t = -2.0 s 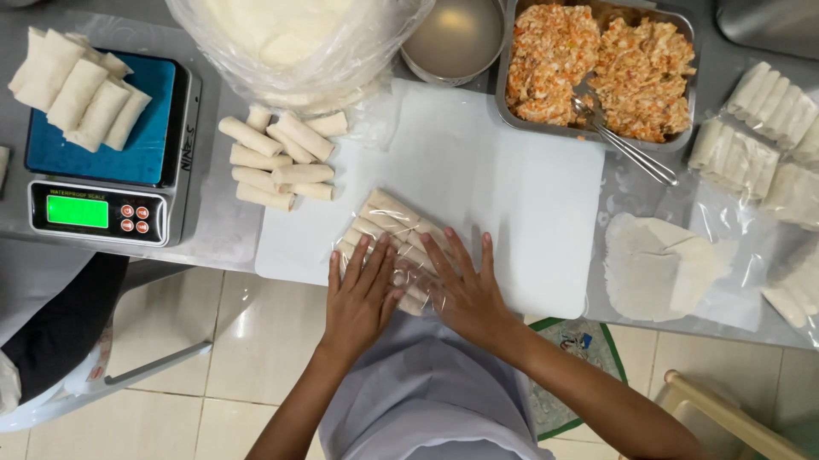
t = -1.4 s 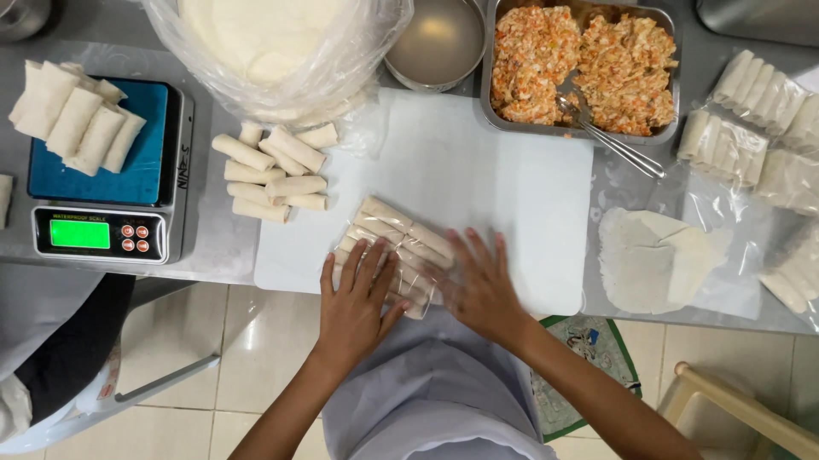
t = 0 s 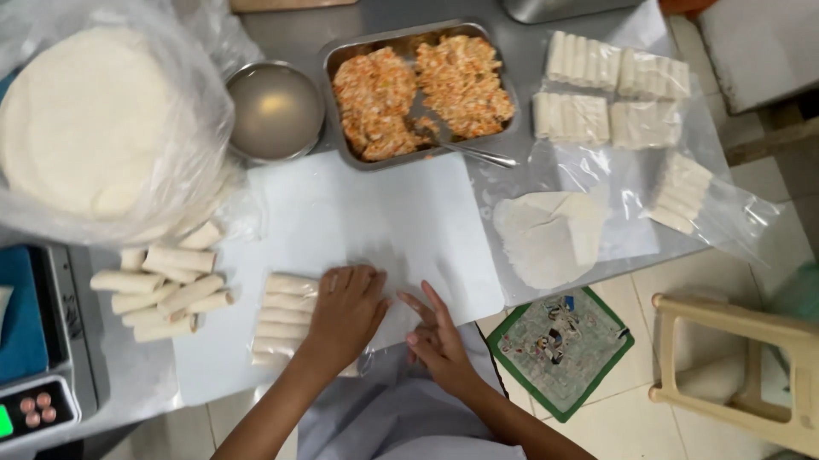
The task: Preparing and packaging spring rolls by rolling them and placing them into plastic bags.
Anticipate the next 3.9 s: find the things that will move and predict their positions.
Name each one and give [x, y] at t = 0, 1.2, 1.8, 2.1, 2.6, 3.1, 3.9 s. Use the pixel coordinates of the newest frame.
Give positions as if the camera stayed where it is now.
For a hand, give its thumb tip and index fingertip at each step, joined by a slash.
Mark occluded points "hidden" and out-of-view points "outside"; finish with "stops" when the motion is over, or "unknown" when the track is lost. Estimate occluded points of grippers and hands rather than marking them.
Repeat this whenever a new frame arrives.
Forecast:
full plastic bag of spring rolls: [305, 322] outside [714, 213] [701, 194] [694, 183] stops
half-filled plastic bag of spring rolls: [681, 192] [689, 192] [735, 96] [680, 94] [586, 232] [219, 395] [443, 246]
left hand: [386, 300]/[383, 275] [716, 251]/[717, 247] [785, 105]/[793, 42] [643, 128]/[651, 93] [564, 268]/[578, 235] [270, 406]/[230, 369] [289, 377]/[278, 368]
right hand: [410, 334]/[425, 283] outside [738, 266]/[725, 266] [727, 235]/[711, 258] [651, 228]/[662, 194] [259, 343]/[232, 330] [537, 204]/[526, 182]

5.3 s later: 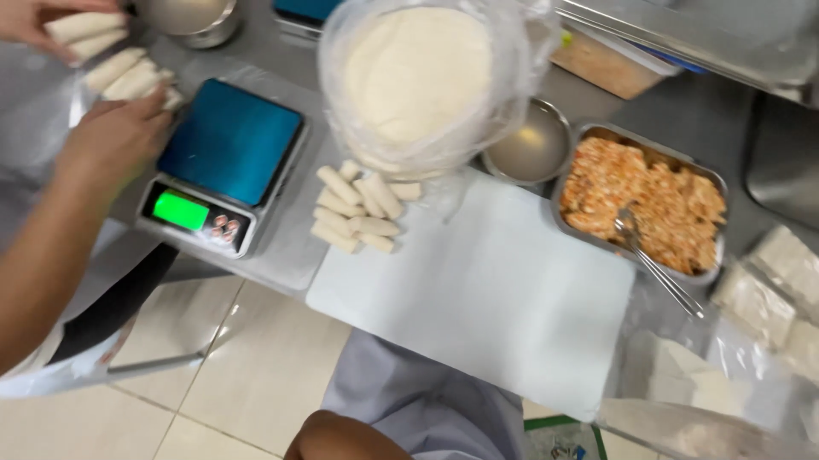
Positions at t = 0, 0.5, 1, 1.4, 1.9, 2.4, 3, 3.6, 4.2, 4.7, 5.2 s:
thin wrapper made into a spring roll: [694, 381] [694, 381] [690, 391] [645, 385] [552, 317] [553, 299] [552, 303] [512, 320] [469, 297] [471, 318] [487, 313]
left hand: [109, 85]/[159, 78] [191, 106]/[214, 111] unknown

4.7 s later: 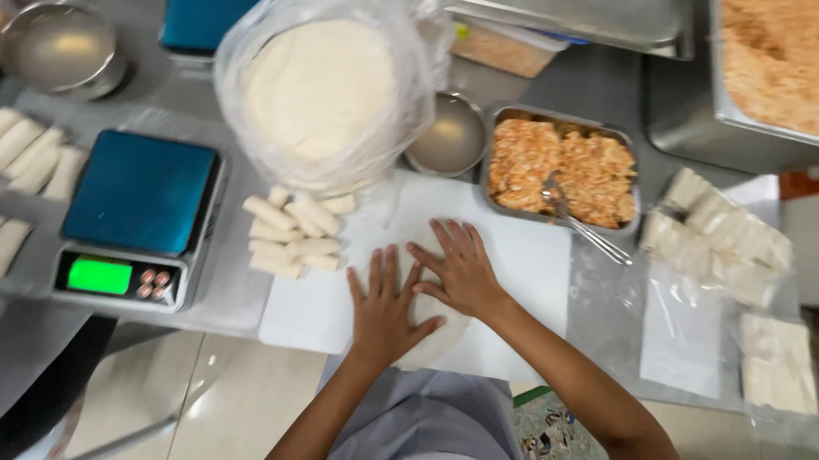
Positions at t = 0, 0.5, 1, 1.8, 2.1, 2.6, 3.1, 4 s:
thin wrapper made into a spring roll: [422, 304] [432, 294] [428, 289] [433, 288] [430, 285] [423, 284] [421, 283] [422, 273]
metal fork: [584, 229] [584, 205] [598, 193] [592, 186] [618, 185] [466, 321] [474, 315] [578, 208]
left hand: [445, 320]/[421, 257] [443, 323]/[428, 261] [447, 315]/[414, 260] [439, 302]/[413, 261] [423, 295]/[409, 270] [409, 364]/[410, 356] [406, 354]/[408, 355] [414, 310]/[419, 305]
right hand: [416, 281]/[418, 241] [602, 220]/[604, 222] [601, 190]/[627, 213] [582, 181]/[615, 206] [617, 187]/[636, 215] [475, 322]/[493, 326] [488, 321]/[514, 329] [430, 318]/[427, 295]

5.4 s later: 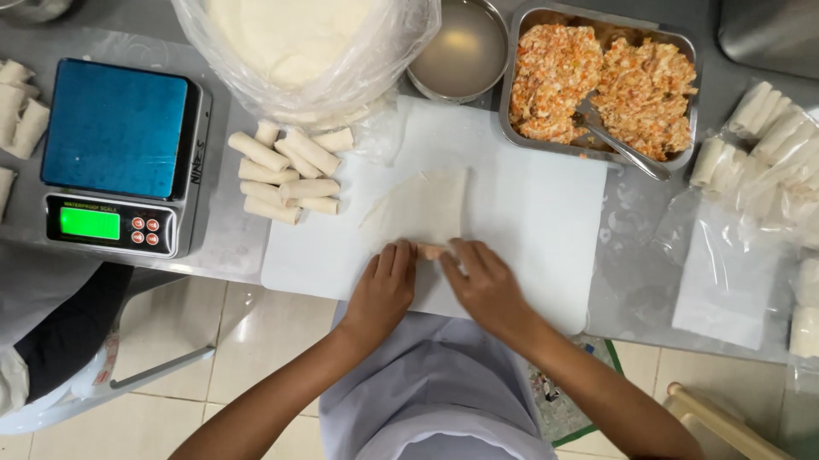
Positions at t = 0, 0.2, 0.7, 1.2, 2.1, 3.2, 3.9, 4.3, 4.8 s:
thin wrapper made into a spring roll: [426, 230] [423, 224] [433, 222] stops
left hand: [404, 266]/[409, 247] [394, 262]/[405, 246] [433, 263]/[435, 254] [429, 266]/[434, 252] [430, 269]/[443, 233] [431, 270]/[441, 237] [423, 271]/[431, 249] [416, 233]/[413, 233] [418, 229]/[417, 223]
right hand: [456, 256]/[447, 255] [443, 253]/[432, 246] [439, 262]/[433, 258] [451, 133]/[464, 102] [439, 216]/[451, 160] [443, 221]/[438, 169] [433, 281]/[436, 236] [445, 238]/[440, 234] [441, 226]/[440, 222]

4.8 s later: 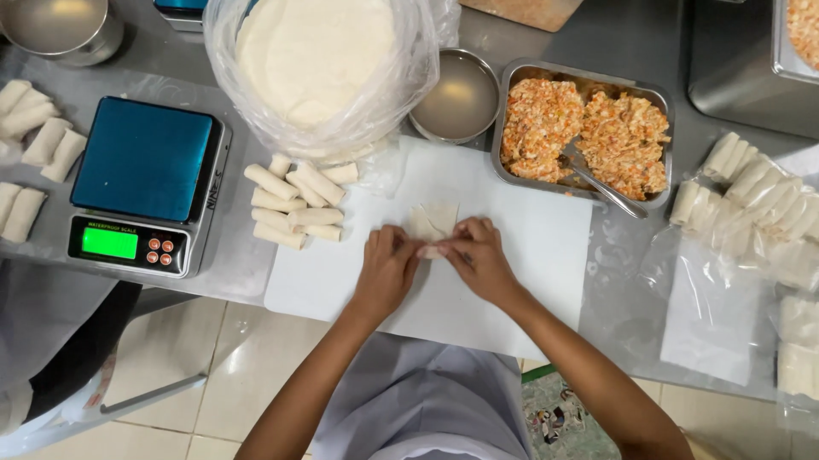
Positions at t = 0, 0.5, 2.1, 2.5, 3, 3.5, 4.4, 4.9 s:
half-filled plastic bag of spring rolls: [768, 194] [768, 194] [768, 194] [768, 194] [817, 230] [595, 207] [119, 158] [119, 158]
thin wrapper made into a spring roll: [433, 240] [433, 231] [441, 220] [417, 298] [359, 325] [276, 365] [267, 385] [236, 325]
left hand: [419, 252]/[418, 247] [422, 245]/[424, 235] [421, 202]/[418, 197] [406, 243]/[414, 248] [344, 272]/[354, 277] [239, 323]/[248, 317] [233, 363]/[236, 368] [189, 293]/[194, 289]
right hand: [440, 249]/[439, 246] [440, 241]/[435, 238] [448, 222]/[441, 203] [667, 252]/[734, 217] outside unknown

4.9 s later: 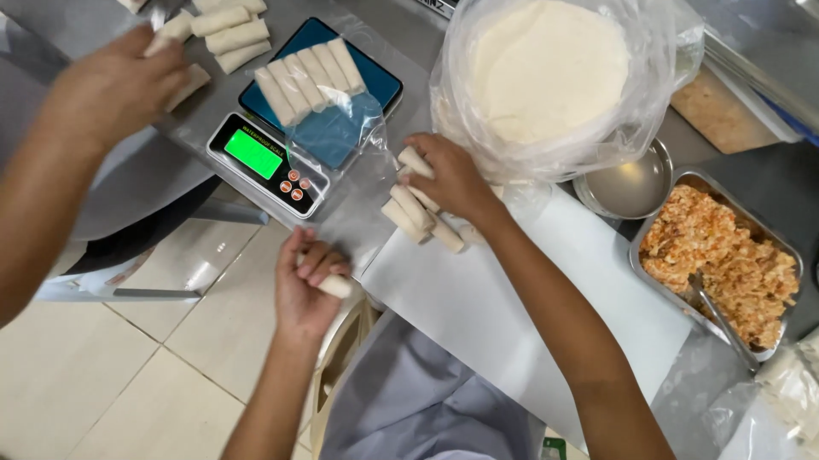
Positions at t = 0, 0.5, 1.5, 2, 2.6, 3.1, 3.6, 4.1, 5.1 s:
half-filled plastic bag of spring rolls: [311, 83] [311, 83] [311, 83] [311, 83] [311, 83] [311, 83] [311, 83] [294, 59] [307, 56]
thin wrapper made into a spring roll: [330, 282] [374, 255] [389, 284] [386, 278] [374, 269] [375, 262] [247, 118] [241, 76] hidden
small pale spring roll: hidden [417, 187] [417, 187] [417, 187] [408, 204] [416, 244] [459, 258] [455, 255] [462, 243]
left hand: [299, 231]/[311, 232] [357, 225]/[366, 221] [384, 245]/[390, 251] [377, 240]/[383, 238] [357, 243]/[360, 232] [360, 235]/[356, 228] [281, 120]/[251, 100] [259, 78]/[236, 61] [349, 107]/[322, 42]
right hand: [403, 184]/[405, 143] [422, 170]/[418, 139] [441, 200]/[437, 166] [447, 207]/[450, 184] [406, 222]/[408, 195] [398, 248]/[394, 232] [450, 240]/[443, 234] [445, 239]/[439, 236] [446, 238]/[455, 214]

